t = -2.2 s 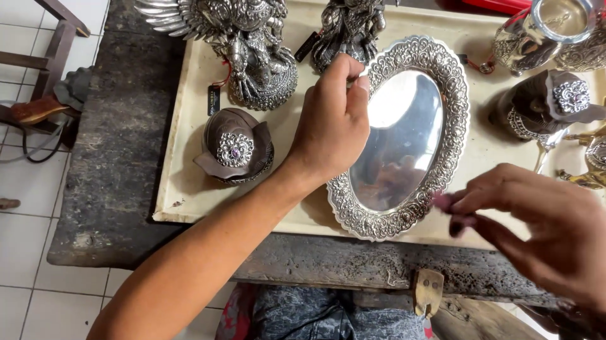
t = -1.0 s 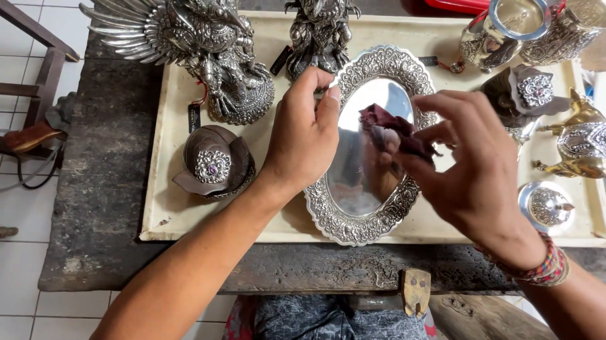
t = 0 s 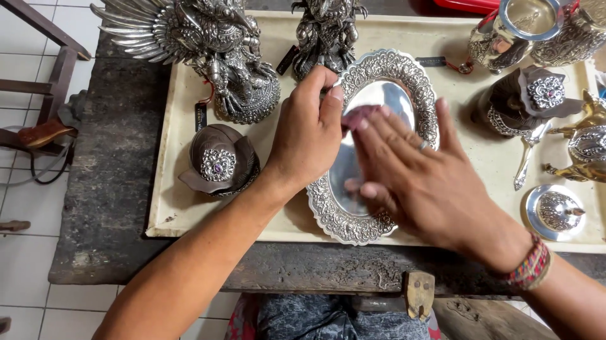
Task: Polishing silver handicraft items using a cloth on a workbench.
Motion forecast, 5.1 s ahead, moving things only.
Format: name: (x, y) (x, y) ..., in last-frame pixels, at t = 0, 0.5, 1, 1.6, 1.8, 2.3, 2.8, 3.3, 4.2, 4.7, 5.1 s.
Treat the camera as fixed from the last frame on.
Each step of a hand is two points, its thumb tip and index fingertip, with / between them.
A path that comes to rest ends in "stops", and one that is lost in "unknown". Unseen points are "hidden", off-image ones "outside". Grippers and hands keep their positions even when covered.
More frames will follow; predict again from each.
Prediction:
small maroon polishing cloth: (362, 119) (368, 166) (362, 116) (374, 88) (360, 137) (334, 162) (388, 80) (389, 147) (354, 99) (343, 115) (340, 191)
left hand: (336, 87)/(337, 99) (332, 91)/(334, 96) (333, 91)/(336, 94) (334, 88)/(332, 102) (330, 90)/(332, 102) (330, 88)/(332, 104) (330, 86)/(331, 98) (326, 91)/(331, 100) (325, 98)/(328, 110) stops
right hand: (360, 192)/(356, 120) (383, 248)/(380, 170) (345, 209)/(342, 131) (363, 177)/(363, 98) (361, 239)/(338, 155) (360, 241)/(331, 167) (373, 167)/(380, 86) (385, 229)/(389, 144) (357, 171)/(349, 103) (356, 183)/(338, 123) (380, 258)/(337, 203)

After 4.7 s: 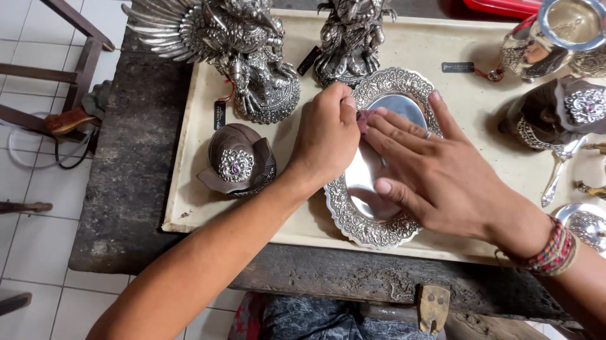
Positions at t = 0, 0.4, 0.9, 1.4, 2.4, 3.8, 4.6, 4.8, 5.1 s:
ornate oval silver tray: (386, 158) (389, 156) (390, 154) (391, 155) (391, 153) stops
small maroon polishing cloth: (365, 120) (359, 199) (399, 187) (368, 187) (419, 137) (425, 110) (381, 201) (384, 145) (374, 129)
left hand: (346, 97)/(349, 115) (344, 99)/(350, 110) (346, 98)/(350, 109) (345, 97)/(349, 110) (345, 100)/(350, 109) (352, 94)/(355, 98) (350, 92)/(351, 104) stops
right hand: (375, 191)/(359, 127) (397, 273)/(354, 211) (439, 245)/(406, 193) (410, 252)/(367, 193) (406, 218)/(419, 142) (441, 98)/(429, 93) (394, 211)/(373, 195) (394, 155)/(379, 144) (382, 143)/(366, 139)

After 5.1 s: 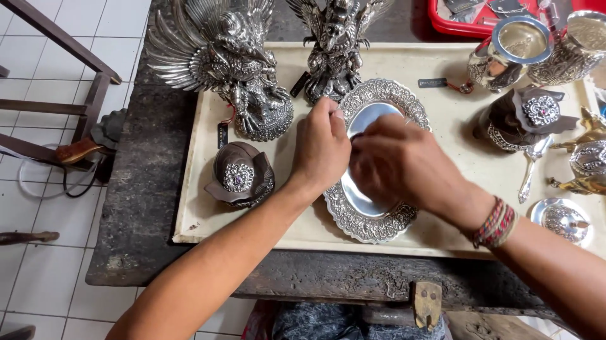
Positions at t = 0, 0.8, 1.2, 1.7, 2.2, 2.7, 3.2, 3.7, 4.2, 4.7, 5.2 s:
small maroon polishing cloth: (358, 142) (401, 145) (373, 214) (380, 112) (347, 193) (408, 129) (344, 176) (397, 167) (352, 125) (384, 104) (343, 181)
right hand: (366, 153)/(352, 151) (409, 149)/(407, 154) (380, 217)/(365, 215) (388, 117)/(382, 112) (354, 201)/(346, 214) (413, 128)/(403, 126) (345, 187)/(348, 188) (401, 179)/(386, 179) (359, 126)/(351, 129) (392, 111)/(390, 110) (348, 186)/(346, 195)

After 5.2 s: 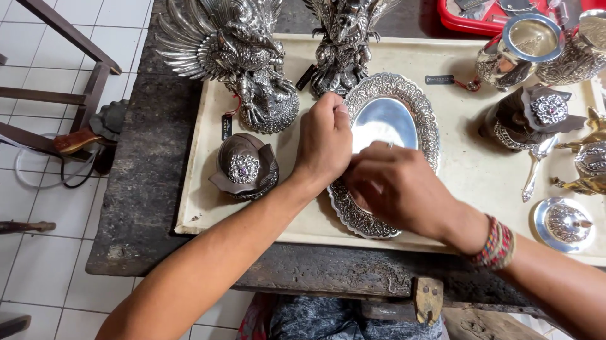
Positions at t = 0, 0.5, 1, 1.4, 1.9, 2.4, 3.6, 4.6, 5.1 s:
small maroon polishing cloth: (348, 176) (380, 200) (412, 137) (363, 109) (415, 137) (384, 126) (377, 75) (388, 70) (412, 85)
right hand: (352, 180)/(350, 189) (383, 211)/(379, 217) (425, 144)/(410, 144) (372, 117)/(366, 113) (425, 141)/(440, 154) (389, 137)/(385, 134) (387, 94)/(368, 75) (396, 88)/(381, 73) (420, 88)/(417, 88)

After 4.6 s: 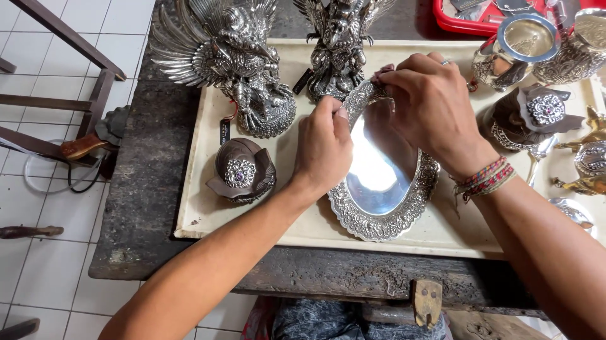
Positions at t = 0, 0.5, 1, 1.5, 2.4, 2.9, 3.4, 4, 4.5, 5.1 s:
small maroon polishing cloth: (383, 75) (407, 89) (397, 83) hidden hidden (415, 117) (424, 189) (430, 146) (403, 229) (351, 232)
right hand: (391, 92)/(376, 77) (415, 91)/(412, 92) (402, 88)/(391, 76) (384, 100)/(368, 83) (384, 102)/(370, 76) (427, 120)/(434, 137) (438, 214)/(415, 192) (451, 172)/(419, 153) (418, 264)/(388, 230) (362, 241)/(341, 241)

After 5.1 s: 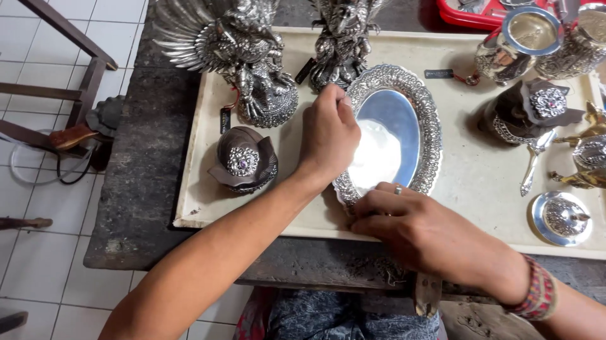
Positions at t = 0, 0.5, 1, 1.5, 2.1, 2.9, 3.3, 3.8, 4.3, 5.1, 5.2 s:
small maroon polishing cloth: (354, 220) (355, 208) (358, 216) (358, 214) (425, 207) (388, 213) (389, 220) (403, 218) (418, 213) (439, 175) (432, 189)
left hand: (343, 102)/(345, 110) (342, 105)/(347, 113) (343, 104)/(347, 112) (344, 102)/(346, 112) (346, 96)/(346, 103) (359, 104)/(348, 97) (360, 106)/(349, 98) (360, 106)/(350, 100) stops
right hand: (366, 229)/(344, 229) (378, 225)/(352, 214) (369, 228)/(351, 222) (372, 230)/(360, 225) (435, 216)/(419, 215) (392, 215)/(380, 215) (394, 225)/(382, 226) (408, 223)/(396, 223) (429, 223)/(418, 221) (453, 176)/(438, 171) (447, 190)/(430, 187)

